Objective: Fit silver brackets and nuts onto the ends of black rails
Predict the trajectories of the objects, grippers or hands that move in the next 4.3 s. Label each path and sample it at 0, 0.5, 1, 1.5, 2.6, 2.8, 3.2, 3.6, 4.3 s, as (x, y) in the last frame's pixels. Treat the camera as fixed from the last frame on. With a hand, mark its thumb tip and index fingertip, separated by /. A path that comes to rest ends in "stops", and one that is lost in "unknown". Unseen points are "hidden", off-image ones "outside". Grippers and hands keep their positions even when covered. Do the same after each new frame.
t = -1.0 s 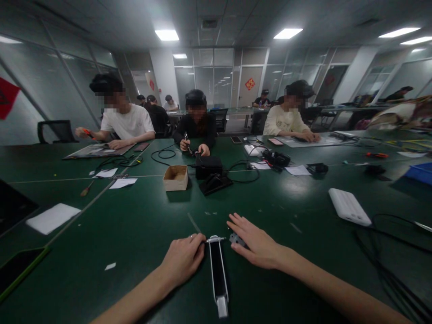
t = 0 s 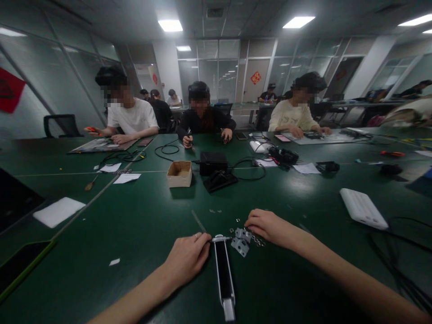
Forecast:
bunch of silver brackets: (241, 242) (241, 242) (239, 243) (254, 215) (263, 209) stops
small silver nut: hidden hidden hidden hidden hidden (253, 226) (255, 226) (255, 226) (239, 229)
right hand: (250, 229)/(245, 230) (250, 230)/(241, 229) (240, 241)/(234, 242) (256, 212)/(254, 213) (255, 229)/(253, 233) (256, 228)/(255, 233) (257, 227)/(257, 233) (257, 228)/(258, 232) (244, 233)/(235, 231)

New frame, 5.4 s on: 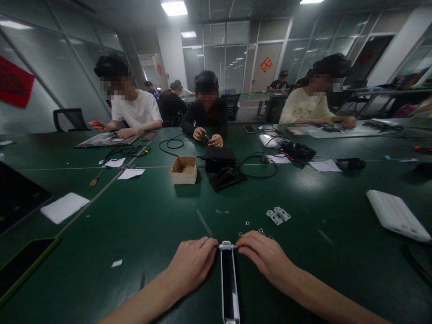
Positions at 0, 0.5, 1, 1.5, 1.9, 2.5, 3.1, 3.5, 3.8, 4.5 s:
right hand: (241, 247)/(234, 248) (244, 247)/(237, 247) (245, 250)/(236, 245) (243, 251)/(238, 247) (247, 250)/(238, 249) (244, 250)/(237, 246) (238, 252)/(232, 250) (261, 227)/(256, 224) (268, 232)/(262, 234) (261, 229)/(259, 234)

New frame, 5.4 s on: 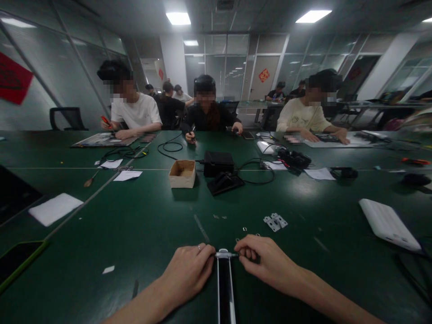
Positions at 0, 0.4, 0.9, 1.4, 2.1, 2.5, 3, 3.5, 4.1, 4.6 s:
black rail with silver edges: (225, 289) (225, 290) (225, 292) (226, 295) (227, 295) (227, 293) (227, 296) (228, 297) (229, 310) (229, 301)
small silver nut: hidden hidden hidden hidden hidden hidden (267, 242) (262, 238) (225, 287) (219, 271)
left hand: (211, 258)/(216, 257) (211, 258)/(216, 258) (210, 258)/(215, 258) (212, 259)/(216, 258) (212, 260)/(215, 259) (212, 259)/(215, 262) (213, 261)/(215, 262) (213, 260)/(216, 259) (219, 296)/(222, 283) (214, 280)/(219, 268)
right hand: (243, 257)/(235, 255) (239, 261)/(235, 257) (238, 261)/(232, 255) (235, 262)/(230, 256) (261, 245)/(254, 239) (276, 253)/(271, 249) (273, 246)/(271, 248) (264, 239)/(262, 242) (226, 289)/(225, 297) (235, 270)/(229, 270)

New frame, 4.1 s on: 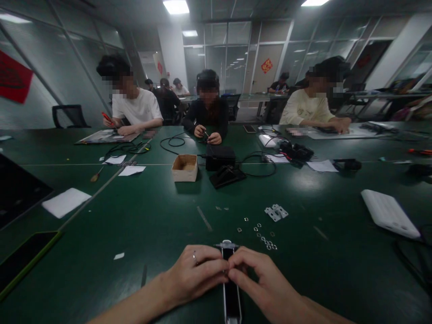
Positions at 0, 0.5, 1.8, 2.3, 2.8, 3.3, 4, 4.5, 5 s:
black rail with silver edges: (232, 290) (231, 282) (230, 281) (231, 283) (232, 282) (229, 277) (231, 278) (231, 283) (231, 284)
small silver nut: (227, 270) (222, 256) (219, 245) (220, 247) (221, 247) hidden hidden hidden hidden
small silver nut: hidden hidden hidden hidden hidden hidden (252, 222) (260, 234) (259, 233)
left hand: (221, 277)/(225, 266) (217, 264)/(222, 253) (217, 247)/(221, 245) (219, 248)/(219, 251) (219, 251)/(221, 248) stops
right hand: (229, 271)/(228, 279) (237, 255)/(231, 255) (243, 247)/(237, 249) (242, 249)/(236, 250) (243, 249)/(237, 251) (261, 221)/(255, 219) (253, 223)/(251, 223) (262, 233)/(264, 234) (258, 234)/(261, 236)

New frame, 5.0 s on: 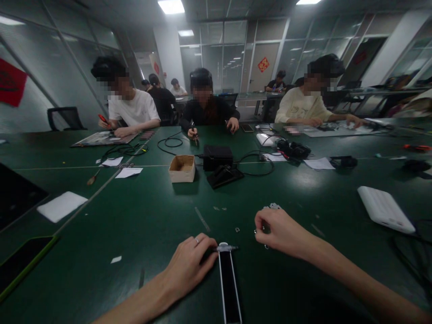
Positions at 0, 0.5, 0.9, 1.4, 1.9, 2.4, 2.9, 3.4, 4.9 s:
small silver nut: (256, 232) (238, 247) (236, 248) (235, 247) (234, 249) (231, 248) (230, 247) (231, 248) hidden
right hand: (256, 234)/(259, 235) (244, 249)/(238, 248) (240, 250)/(235, 249) (240, 251)/(233, 247) (237, 253)/(234, 248) (235, 253)/(231, 248) (233, 252)/(229, 248) (236, 252)/(230, 248) (259, 231)/(257, 233)

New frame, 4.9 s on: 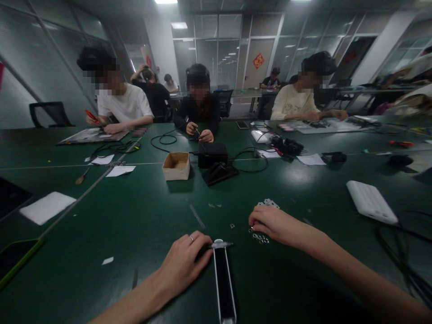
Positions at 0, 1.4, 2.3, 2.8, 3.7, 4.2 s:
black rail with silver edges: (223, 281) (224, 293) (224, 282) stops
small silver nut: (250, 227) (226, 266) (208, 246) (211, 246) hidden hidden
left hand: (209, 249)/(212, 247) (224, 272)/(229, 270) (207, 250)/(207, 249) (209, 250)/(211, 245) (208, 252)/(210, 247) (208, 253)/(210, 247)
right hand: (253, 227)/(252, 229) (225, 269)/(230, 264) (235, 245)/(232, 248) (245, 226)/(241, 225) (261, 224)/(257, 223) (261, 228)/(263, 231)

